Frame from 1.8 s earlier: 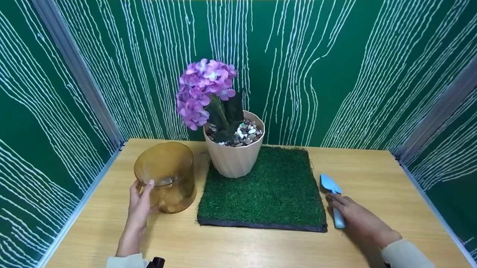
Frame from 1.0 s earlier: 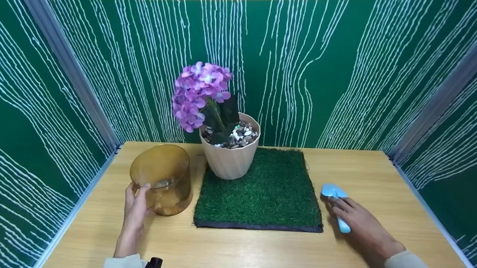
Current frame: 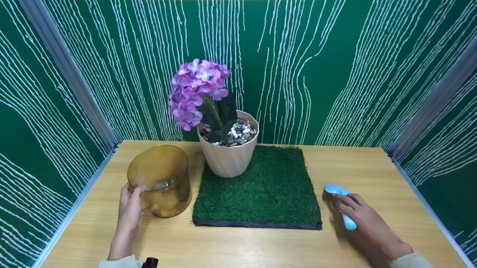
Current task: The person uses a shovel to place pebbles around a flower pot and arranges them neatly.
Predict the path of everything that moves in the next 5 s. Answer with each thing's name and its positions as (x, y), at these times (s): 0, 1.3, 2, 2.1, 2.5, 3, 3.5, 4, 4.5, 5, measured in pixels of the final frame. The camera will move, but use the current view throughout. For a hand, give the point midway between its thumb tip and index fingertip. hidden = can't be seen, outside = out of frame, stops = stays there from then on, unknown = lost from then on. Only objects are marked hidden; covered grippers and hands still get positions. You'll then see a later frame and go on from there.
amber transparent container: (160, 182) (157, 191) (156, 195) (156, 195) (154, 199) (153, 204) (154, 211) (155, 223) (159, 227) (164, 231)
light blue shovel: (341, 203) (345, 201) (348, 201) (347, 201) (349, 200) (350, 200) stops
large pale oval pebble: hidden hidden hidden hidden hidden hidden (154, 227) (157, 240) (162, 245) (167, 251)
left hand: (147, 183) (140, 190) (138, 192) (138, 192) (137, 194) (136, 198) (136, 202) (141, 209) unknown

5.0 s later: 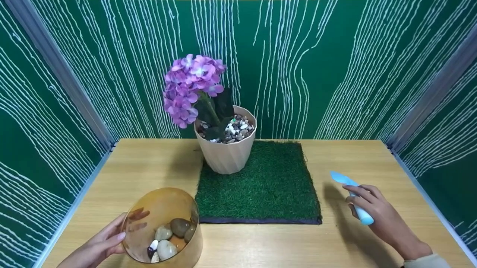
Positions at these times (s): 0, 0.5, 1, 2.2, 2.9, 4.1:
amber transparent container: (163, 230) (170, 233) (174, 233) (191, 235) (202, 235) (227, 234)
light blue shovel: (353, 194) (350, 194) (350, 195) (341, 201) (328, 211) (325, 210)
large pale oval pebble: (167, 249) (173, 253) (177, 254) (191, 256) (198, 257) (218, 256)
left hand: (148, 213) (153, 215) (160, 217) (177, 220) (189, 222) (212, 222)
right hand: (357, 203) (352, 203) (355, 204) (345, 207) (338, 207) (340, 200)

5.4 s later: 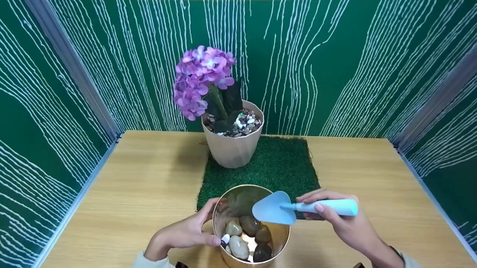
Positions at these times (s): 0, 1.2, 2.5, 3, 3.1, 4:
amber transparent container: (251, 227) (258, 228) stops
light blue shovel: (300, 208) (286, 212) (272, 221) (264, 225) (263, 226) (259, 227)
left hand: (236, 215) (242, 214) (245, 212) stops
right hand: (317, 200) (298, 206) (277, 218) (270, 223) (269, 224) (263, 225)

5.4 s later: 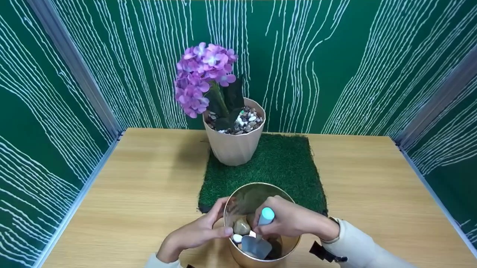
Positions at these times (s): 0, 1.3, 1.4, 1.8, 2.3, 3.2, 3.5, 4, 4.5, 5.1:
light blue shovel: (260, 234) (265, 228) (266, 228) (270, 225) (274, 222) (276, 218) (278, 217) (282, 210) (291, 194) (300, 170)
large pale oval pebble: hidden (251, 253) (251, 253) (253, 252) (251, 248) (248, 242) (249, 241) (252, 229) (258, 207) (267, 176)
right hand: (267, 231) (271, 220) (273, 219) (279, 212) (284, 206) (291, 202) (293, 201) (300, 192) (311, 177) (322, 155)

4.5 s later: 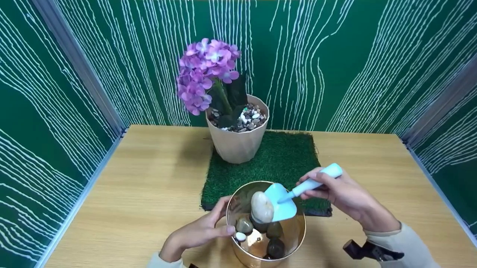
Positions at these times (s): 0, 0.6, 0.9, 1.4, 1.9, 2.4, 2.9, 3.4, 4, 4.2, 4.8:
light blue shovel: (294, 193) (304, 169) (308, 160) (303, 160) (291, 164) (287, 165) (286, 164) (288, 162) (303, 159) (308, 158) (315, 162)
large pale oval pebble: (262, 207) (270, 175) (276, 163) (275, 158) (266, 160) (263, 159) (262, 160) stops
right hand: (316, 176) (327, 154) (332, 146) (325, 149) (311, 156) (305, 158) (303, 158) (302, 156) (322, 153) (330, 152) (341, 154)

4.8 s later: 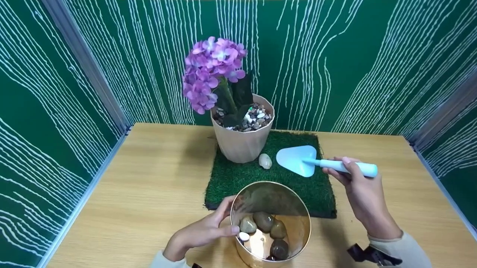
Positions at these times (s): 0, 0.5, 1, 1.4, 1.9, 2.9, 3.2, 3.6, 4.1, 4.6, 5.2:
light blue shovel: (321, 163) (317, 171) (298, 188) (282, 200) (271, 214) (259, 226) stops
right hand: (347, 155) (342, 163) (318, 178) (296, 194) (278, 211) (264, 228) (261, 230) (263, 227) (263, 229) (263, 224) (264, 225)

